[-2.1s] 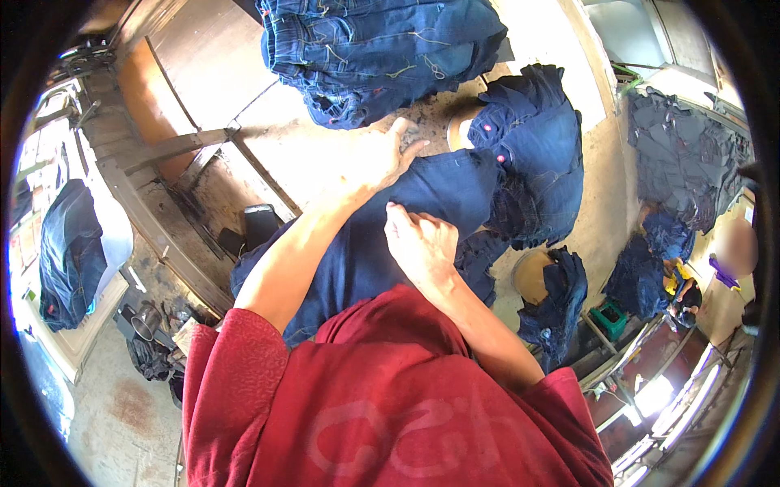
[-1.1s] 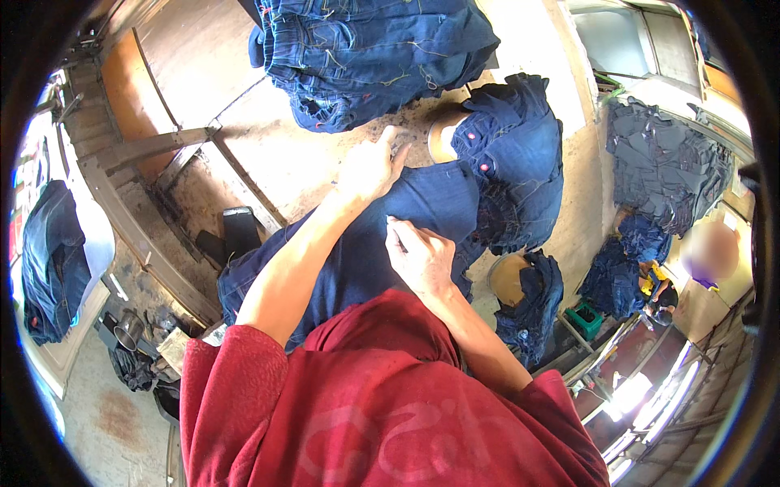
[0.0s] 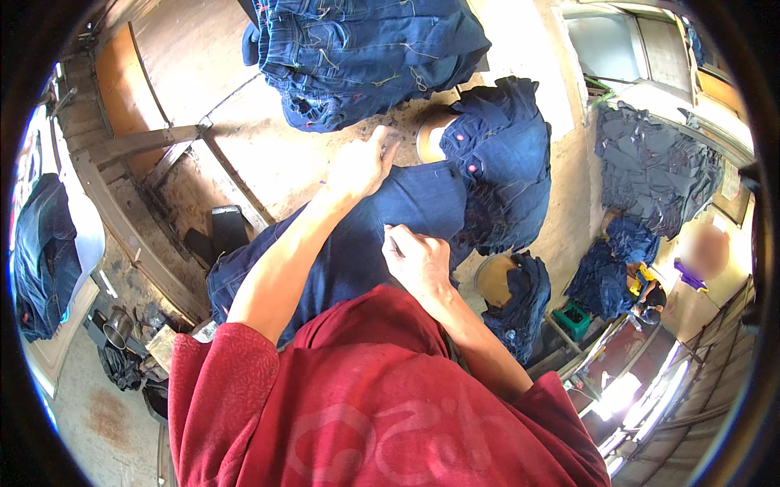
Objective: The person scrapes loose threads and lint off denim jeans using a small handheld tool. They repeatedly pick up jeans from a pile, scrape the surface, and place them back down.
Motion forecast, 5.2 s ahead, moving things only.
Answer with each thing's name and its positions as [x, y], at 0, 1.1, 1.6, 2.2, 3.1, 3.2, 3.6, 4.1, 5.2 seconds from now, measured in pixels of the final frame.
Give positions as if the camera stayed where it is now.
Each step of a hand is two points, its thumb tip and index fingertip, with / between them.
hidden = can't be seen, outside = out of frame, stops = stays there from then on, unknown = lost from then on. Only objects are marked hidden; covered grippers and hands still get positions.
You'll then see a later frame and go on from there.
small handheld scraping tool: [389, 229] [481, 162] [309, 272] [298, 255] [305, 258] [303, 252] [304, 263] [307, 256] [312, 268]
left hand: [396, 144]/[385, 129] [302, 243]/[281, 234] [294, 254]/[287, 236] [294, 240]/[292, 225] [293, 239]/[289, 226] stops
right hand: [387, 232]/[393, 240] [465, 155]/[467, 170] [314, 283]/[311, 275] [299, 264]/[302, 266] [304, 268]/[304, 262] [306, 265]/[306, 263] [305, 268]/[307, 267] [309, 265]/[310, 263] [311, 274]/[311, 273]

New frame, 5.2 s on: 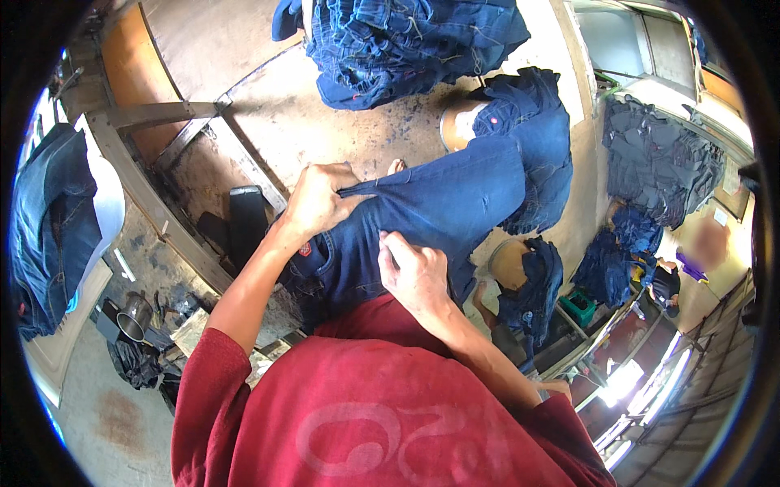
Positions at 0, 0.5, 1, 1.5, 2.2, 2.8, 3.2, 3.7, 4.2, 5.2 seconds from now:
blue denim jeans with red patch: [420, 214] [423, 214] [424, 212] [422, 214] [394, 228] [404, 224] [403, 234] [409, 235] [412, 242] [407, 244]
small handheld scraping tool: [384, 235] [386, 232] [385, 232] [380, 234] [442, 222] [453, 236] [432, 251] [436, 261] [415, 337] [413, 325]
left hand: [362, 199]/[358, 187] [364, 200]/[357, 189] [366, 198]/[365, 185] [364, 199]/[363, 183] [329, 262]/[262, 246] [340, 286]/[354, 269] [378, 313]/[379, 284] [362, 317]/[370, 297] [370, 329]/[370, 291] [368, 322]/[374, 296]
right hand: [382, 242]/[384, 240] [387, 240]/[387, 239] [384, 242]/[386, 241] [381, 242]/[382, 240] [444, 229]/[444, 216] [425, 241]/[443, 247] [410, 251]/[419, 267] [412, 262]/[422, 276] [417, 337]/[428, 331] [422, 328]/[423, 319]

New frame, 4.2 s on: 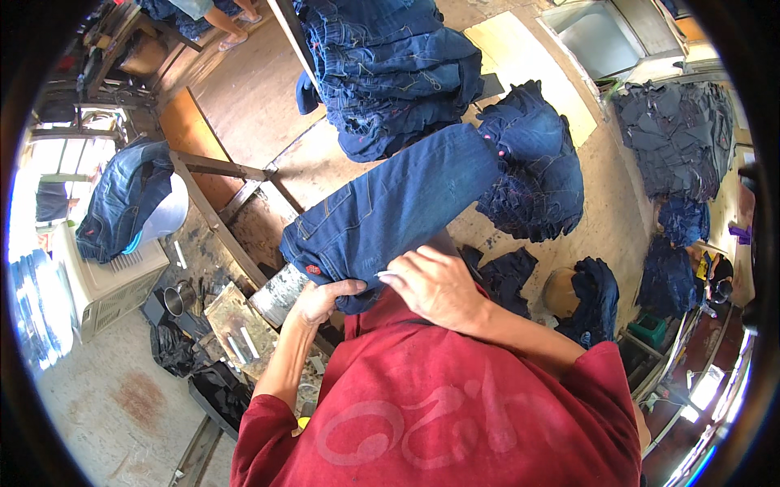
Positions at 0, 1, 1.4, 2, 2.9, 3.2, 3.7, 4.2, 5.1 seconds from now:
blue denim jeans with red patch: [388, 211] [384, 213] [380, 212] [379, 208] [375, 210] [375, 209] [390, 209] [401, 193] [400, 207]
small handheld scraping tool: [386, 276] [386, 268] [381, 269] [380, 254] [372, 252] [370, 255] [474, 161] [459, 184] [469, 181]
left hand: [360, 291]/[362, 260] [359, 285]/[367, 266] [360, 286]/[368, 263] [355, 281]/[360, 259] [359, 283]/[360, 253] [357, 283]/[359, 255] [311, 244]/[297, 255] [411, 208]/[406, 209] [443, 194]/[446, 203]
right hand: [387, 276]/[400, 272] [396, 273]/[393, 261] [390, 269]/[390, 258] [386, 257]/[384, 245] [377, 257]/[378, 244] [374, 255]/[376, 245] [454, 168]/[464, 156] [455, 180]/[460, 177] [456, 182]/[458, 182]

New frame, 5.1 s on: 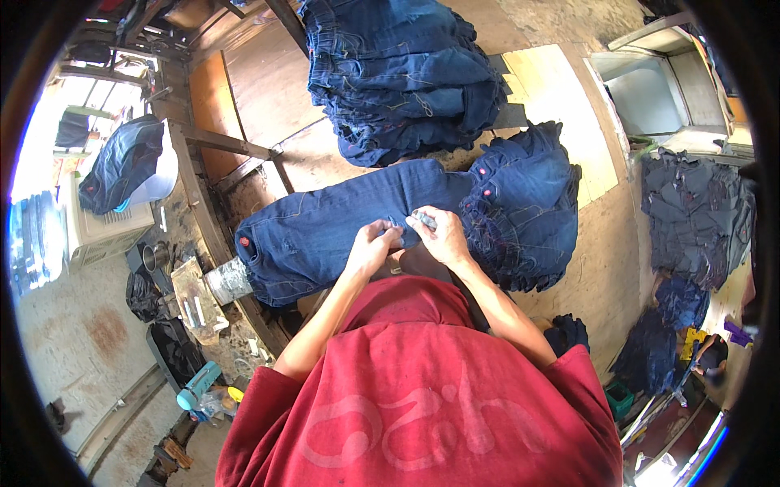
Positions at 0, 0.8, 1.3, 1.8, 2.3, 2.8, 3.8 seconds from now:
blue denim jeans with red patch: [347, 229] [345, 226] [347, 228] [416, 211] [404, 198] [373, 206] [343, 234]
small handheld scraping tool: [424, 219] [429, 219] [465, 208] [539, 184] [476, 265] [375, 279] [330, 242]
left hand: [393, 227]/[395, 236] [400, 231]/[398, 238] [302, 253]/[291, 245] [309, 255]/[264, 247] [417, 250]/[414, 238] [316, 210]/[321, 201] [360, 192]/[339, 190]
right hand: [408, 218]/[414, 217] [410, 220]/[419, 225] [449, 205]/[450, 212] [516, 169]/[516, 177] [462, 251]/[464, 265] [364, 288]/[376, 274] [336, 251]/[331, 243]

